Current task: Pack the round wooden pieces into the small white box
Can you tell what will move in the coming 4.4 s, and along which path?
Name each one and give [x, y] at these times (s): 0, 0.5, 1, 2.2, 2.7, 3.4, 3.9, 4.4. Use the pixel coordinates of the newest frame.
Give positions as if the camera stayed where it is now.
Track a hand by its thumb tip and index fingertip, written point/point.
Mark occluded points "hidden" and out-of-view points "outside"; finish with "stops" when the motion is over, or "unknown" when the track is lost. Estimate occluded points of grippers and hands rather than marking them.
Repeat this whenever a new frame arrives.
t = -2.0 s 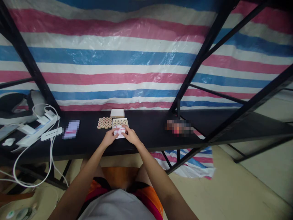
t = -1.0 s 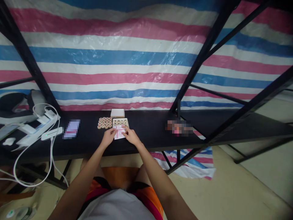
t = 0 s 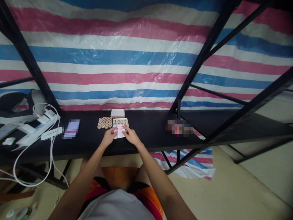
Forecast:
folded white paper sheet with red lines: [119, 131] [120, 131] [123, 132] [120, 132] [119, 132] [121, 123] stops
left hand: [117, 132]/[118, 129] [119, 134]/[120, 128] [121, 139]/[123, 126] [116, 129]/[116, 128] [115, 129]/[114, 125] [116, 132]/[117, 127] [117, 133]/[118, 129] [117, 133]/[118, 129]
right hand: [123, 132]/[122, 127] [123, 132]/[122, 130] [123, 133]/[122, 130] [125, 131]/[124, 128] [124, 133]/[120, 131] [125, 123]/[123, 123] [120, 125]/[120, 125] [120, 126]/[119, 125]

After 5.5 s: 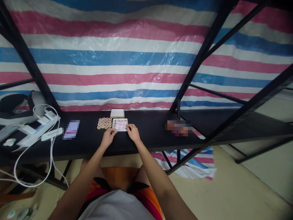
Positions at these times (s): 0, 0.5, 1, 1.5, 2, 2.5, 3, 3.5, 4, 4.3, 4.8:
round wooden chess piece: [99, 127] [99, 127] [99, 127] [99, 127] [99, 127] [105, 127] [114, 128] hidden hidden hidden hidden
left hand: [116, 131]/[116, 133] [117, 133]/[116, 134] [116, 134]/[115, 135] [106, 131]/[106, 128] [101, 129]/[101, 126] [108, 127]/[109, 126] [116, 129]/[117, 129] [116, 130]/[117, 129] [105, 130]/[105, 126] stops

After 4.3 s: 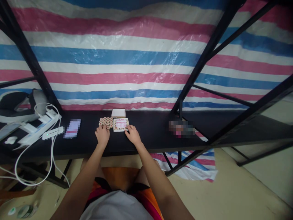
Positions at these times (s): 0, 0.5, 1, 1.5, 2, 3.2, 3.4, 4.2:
left hand: [107, 129]/[107, 127] [107, 128]/[106, 127] [119, 129]/[119, 129] [121, 130]/[122, 129] [117, 129]/[118, 127] [110, 130]/[110, 129] [113, 131]/[113, 130] [104, 125]/[104, 121]

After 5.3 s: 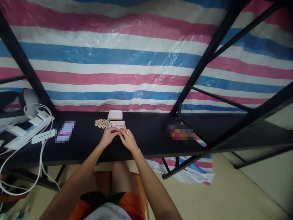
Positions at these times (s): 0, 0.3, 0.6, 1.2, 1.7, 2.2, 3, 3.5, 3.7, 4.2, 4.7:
left hand: [120, 133]/[119, 132] [119, 130]/[120, 129] [106, 130]/[108, 127] [108, 132]/[108, 131] [109, 129]/[109, 129] [109, 129]/[111, 128] [105, 130]/[104, 131] [116, 129]/[116, 129] [116, 129]/[116, 130] [115, 129]/[115, 129] [103, 129]/[104, 128]
right hand: [120, 135]/[118, 131] [125, 131]/[123, 130] [124, 132]/[123, 132] [124, 132]/[123, 132] [124, 132]/[123, 132] [124, 132]/[123, 132] [125, 132]/[123, 132] [125, 131]/[123, 132] [125, 131]/[123, 131] [125, 131]/[123, 131] [129, 130]/[126, 131]

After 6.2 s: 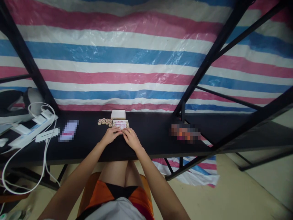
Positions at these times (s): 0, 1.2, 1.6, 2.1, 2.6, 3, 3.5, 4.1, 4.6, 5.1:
round wooden chess piece: hidden hidden hidden hidden hidden [99, 123] [99, 123] [99, 124] [111, 124] hidden
left hand: [122, 132]/[122, 132] [106, 127]/[106, 122] [108, 128]/[110, 124] [109, 129]/[110, 125] [110, 126]/[110, 125] [121, 131]/[122, 129] [110, 124]/[111, 120] [102, 126]/[102, 123] [113, 124]/[114, 123] [106, 123]/[108, 120]
right hand: [124, 134]/[120, 132] [130, 126]/[129, 126] [124, 129]/[123, 129] [128, 127]/[125, 128] [127, 127]/[124, 127] [124, 131]/[120, 127] [129, 127]/[127, 125] [129, 127]/[126, 127] [131, 126]/[128, 125] [130, 126]/[128, 126]

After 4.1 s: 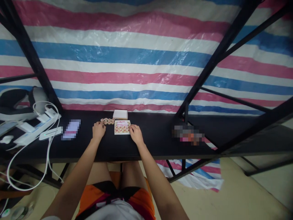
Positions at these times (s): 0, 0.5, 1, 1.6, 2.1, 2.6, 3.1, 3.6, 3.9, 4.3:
round wooden chess piece: [101, 123] [113, 124] hidden hidden hidden hidden hidden hidden hidden hidden
round wooden chess piece: hidden hidden hidden [109, 122] [114, 123] [119, 124] hidden hidden hidden hidden
round wooden chess piece: [102, 120] [102, 120] [102, 120] [102, 120] [102, 120] [102, 120] [102, 120] [123, 121] [126, 123] hidden
left hand: [104, 125]/[104, 122] [115, 124]/[116, 122] [109, 122]/[111, 120] [110, 124]/[110, 122] unknown

